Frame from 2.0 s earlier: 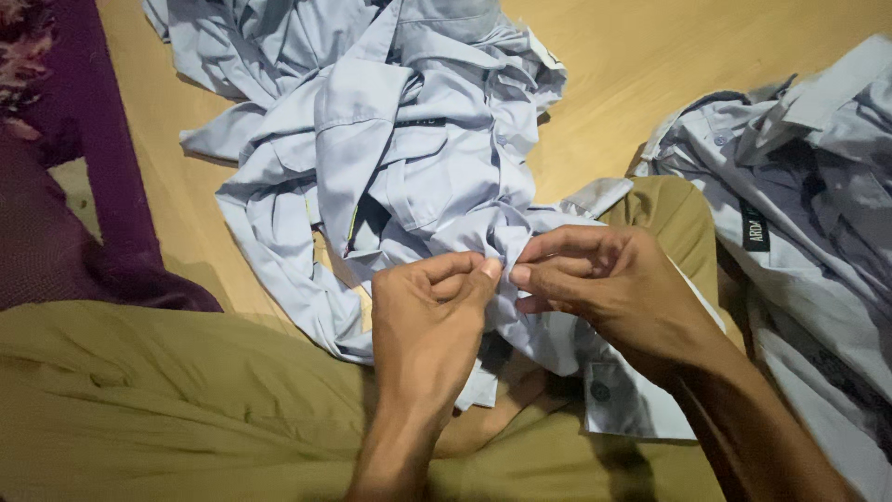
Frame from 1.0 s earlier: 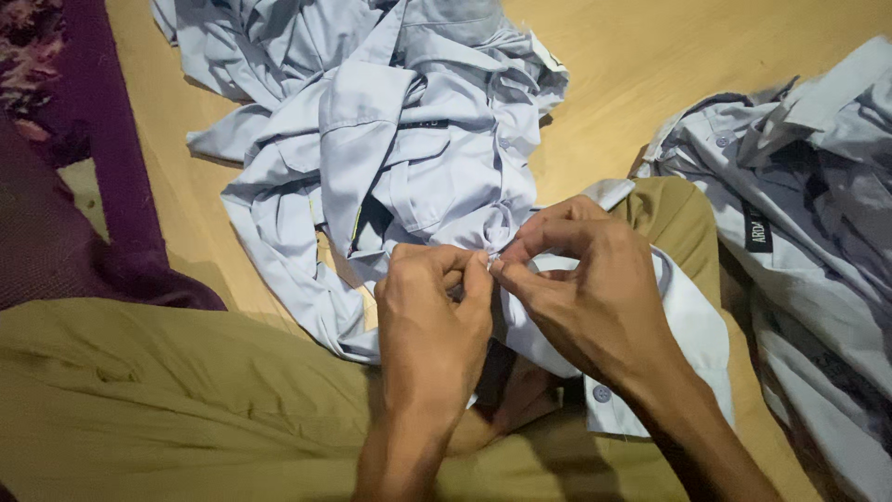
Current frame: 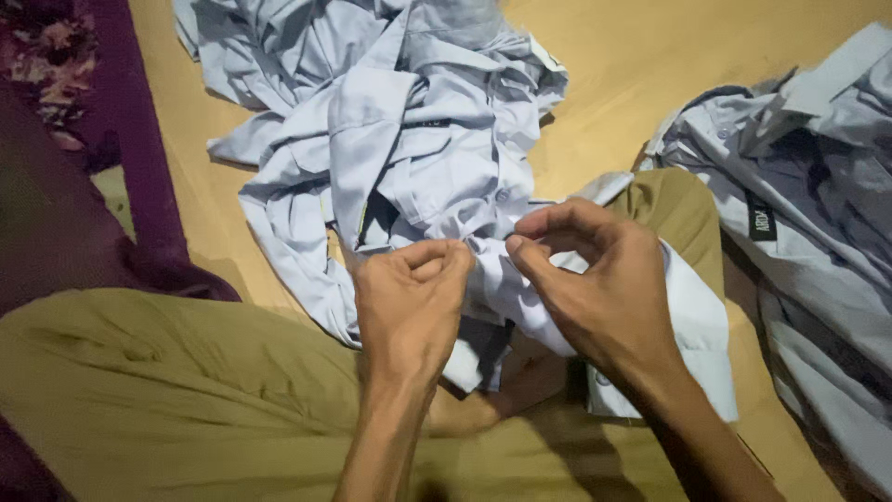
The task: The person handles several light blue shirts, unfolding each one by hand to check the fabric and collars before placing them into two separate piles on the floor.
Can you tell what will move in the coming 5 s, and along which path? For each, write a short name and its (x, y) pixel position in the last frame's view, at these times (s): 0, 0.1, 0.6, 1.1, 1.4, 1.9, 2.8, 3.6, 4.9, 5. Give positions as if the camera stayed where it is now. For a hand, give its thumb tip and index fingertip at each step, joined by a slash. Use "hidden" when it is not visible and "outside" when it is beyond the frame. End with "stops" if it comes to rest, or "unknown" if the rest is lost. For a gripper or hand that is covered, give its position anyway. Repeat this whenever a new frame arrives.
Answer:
light blue shirt: (457, 192) (457, 189) (459, 195) (460, 190) (458, 188) (452, 192) (471, 212) (480, 230) (459, 214) (456, 209)
left hand: (460, 249)/(476, 259) (474, 241)/(487, 239) (489, 250)/(501, 250) (481, 250)/(499, 254) (478, 243)/(492, 247) (490, 240)/(498, 234) (480, 222)/(458, 233) (451, 262)/(433, 244) (425, 220)/(422, 229) (420, 222)/(379, 218)
right hand: (511, 242)/(515, 240) (508, 248)/(512, 243) (512, 255)/(509, 263) (506, 244)/(501, 252) (497, 246)/(504, 252) (507, 243)/(507, 236) (598, 211)/(616, 205) (604, 226)/(602, 186) (539, 153)/(541, 150) (528, 139)/(532, 129)

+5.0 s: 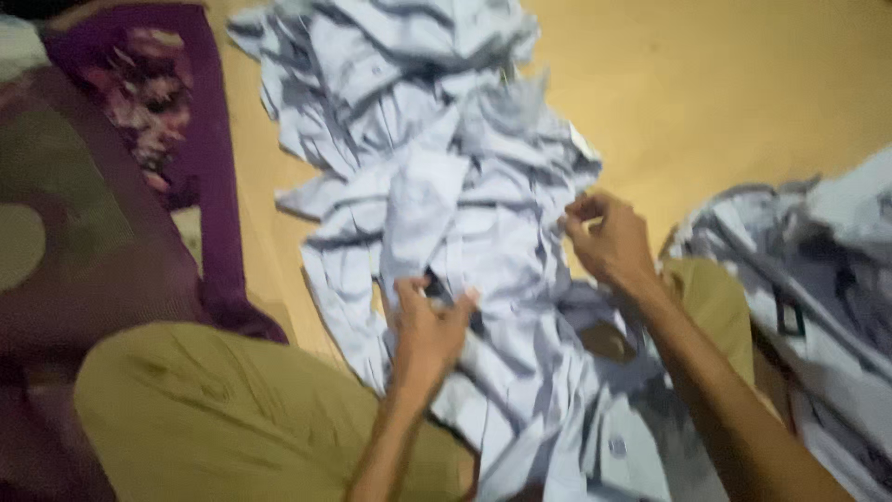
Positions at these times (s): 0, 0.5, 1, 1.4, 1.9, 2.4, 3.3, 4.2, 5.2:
light blue shirt: (495, 279) (484, 265) (547, 267) (532, 265) (499, 248) (508, 244) (491, 228) (468, 233) (499, 255)
left hand: (463, 290)/(424, 281) (448, 304)/(437, 272) (454, 286)/(399, 239) (460, 266)/(448, 243) (369, 248)/(325, 201) (361, 317)/(379, 271) (354, 275)/(321, 239) (297, 252)/(304, 222) (344, 293)/(310, 249)
right hand: (566, 221)/(569, 211) (553, 182)/(564, 181) (686, 216)/(690, 231) (636, 215)/(644, 214) (644, 214)/(667, 217) (696, 214)/(706, 223) (690, 226)/(697, 228) (625, 211)/(641, 213) (745, 225)/(728, 202)

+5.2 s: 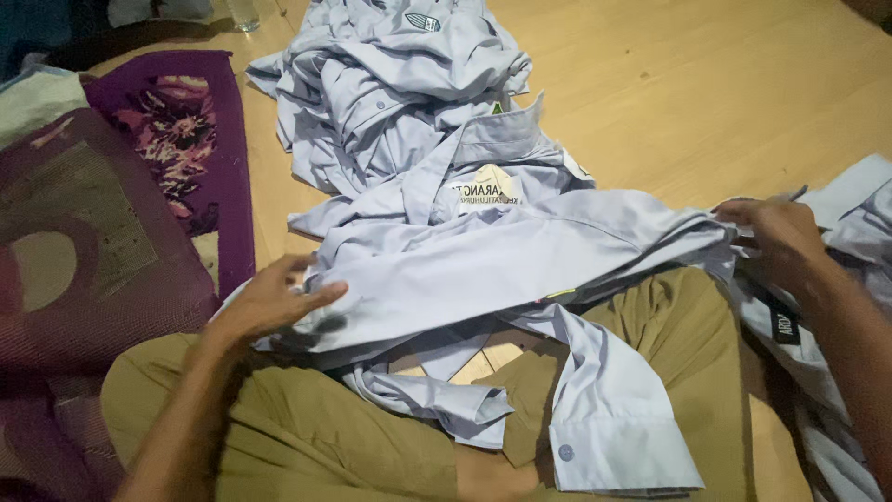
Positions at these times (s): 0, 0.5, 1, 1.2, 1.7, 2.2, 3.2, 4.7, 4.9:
light blue shirt: (495, 265) (498, 241) (470, 255) (468, 276) (485, 204) (489, 220) (478, 268) (504, 269) (502, 271)
left hand: (347, 300)/(317, 261) (306, 248)/(288, 224) (347, 273)/(337, 207) (357, 312)/(349, 228) (321, 227)/(315, 152) (341, 255)/(350, 213) (348, 259)/(345, 248) (479, 326)/(453, 235) (459, 335)/(435, 245)
right hand: (733, 232)/(716, 211) (684, 213)/(705, 224) (596, 223)/(593, 169) (595, 278)/(587, 219) (652, 201)/(662, 168) (627, 218)/(640, 209) (595, 252)/(583, 235) (582, 286)/(599, 286) (604, 281)/(609, 252)

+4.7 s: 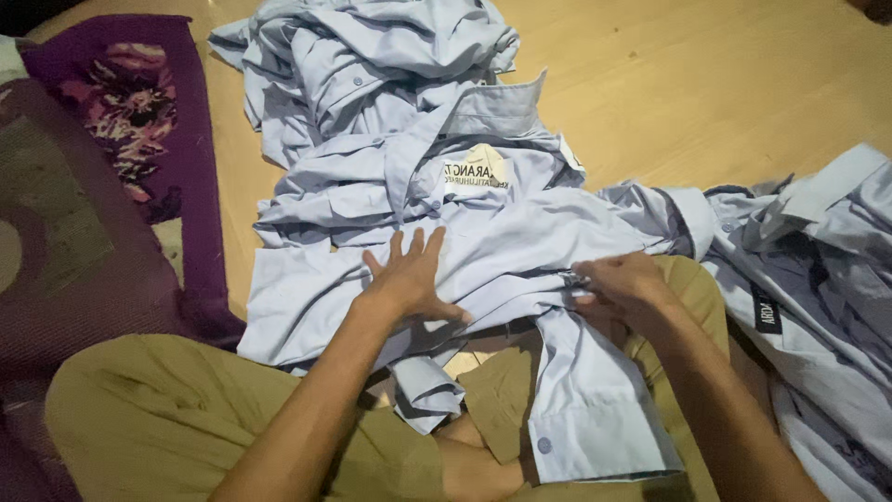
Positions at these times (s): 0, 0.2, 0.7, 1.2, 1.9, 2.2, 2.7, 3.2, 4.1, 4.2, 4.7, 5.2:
light blue shirt: (488, 265) (486, 266) (498, 278) (347, 261) (346, 223) (349, 220) (367, 218) (389, 249) (394, 264) (391, 262) (388, 263) (395, 257)
left hand: (464, 327)/(434, 231) (442, 336)/(416, 240) (462, 348)/(467, 315) (238, 184)/(304, 179) (245, 163)/(235, 153) (232, 182)/(228, 171) (252, 189)/(257, 180) (261, 251)/(275, 246) (258, 260)/(271, 273) (261, 256)/(275, 265) (281, 256)/(209, 256) (275, 267)/(304, 208)
right hand: (568, 281)/(584, 280) (589, 274)/(594, 244) (554, 181)/(581, 152) (279, 239)/(327, 131) (355, 394)/(445, 322) (506, 299)/(512, 266) (457, 322)/(511, 235) (566, 298)/(584, 222) (538, 248)/(545, 218) (532, 282)/(546, 243) (520, 304)/(503, 250) (519, 292)/(500, 244)

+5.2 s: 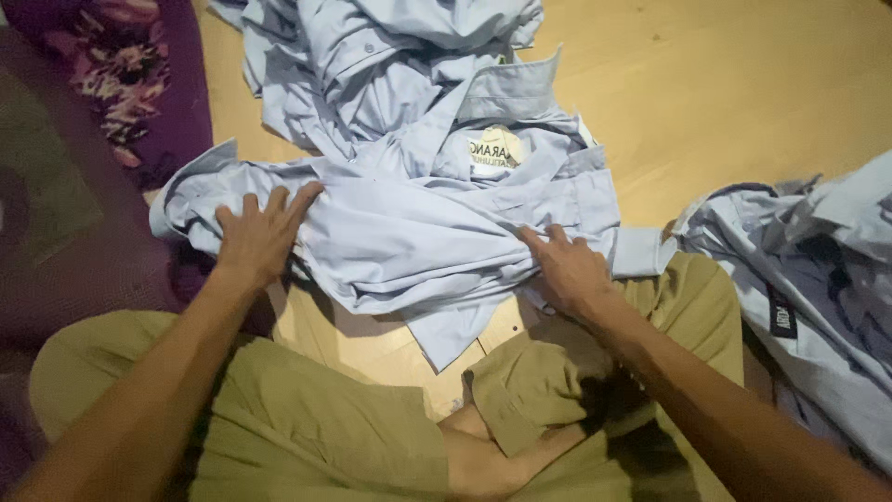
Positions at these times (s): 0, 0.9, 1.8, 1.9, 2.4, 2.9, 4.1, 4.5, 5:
light blue shirt: (404, 237) (633, 110) outside outside outside outside outside outside outside
light blue shirt: (481, 156) (481, 156) (481, 156) (481, 156) (481, 156) (583, 211) (526, 195) (526, 195) (528, 203)
left hand: (277, 241)/(310, 180) (507, 39)/(531, 27) outside outside outside/(864, 152) (577, 82)/(531, 101) outside (884, 281)/outside (778, 312)/(751, 259)
right hand: (532, 280)/(515, 230) outside outside outside outside outside outside outside outside

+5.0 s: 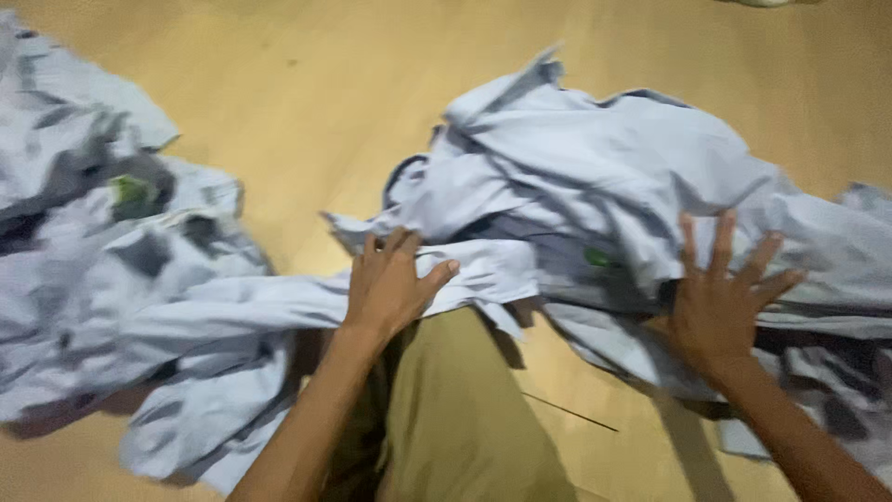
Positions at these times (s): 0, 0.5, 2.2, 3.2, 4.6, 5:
light blue shirt: (641, 174) (645, 150) (472, 139) stops
light blue shirt: (195, 321) (168, 324) (166, 362) (158, 391) (225, 419) (208, 428)
left hand: (455, 262)/(422, 228) (216, 321)/(207, 317) outside (111, 421)/(59, 421) outside outside
right hand: (644, 319)/(686, 217) (584, 322)/(644, 233) (518, 222)/(544, 239) (229, 369)/(213, 344) (195, 330)/(181, 304) (167, 338)/(189, 308)

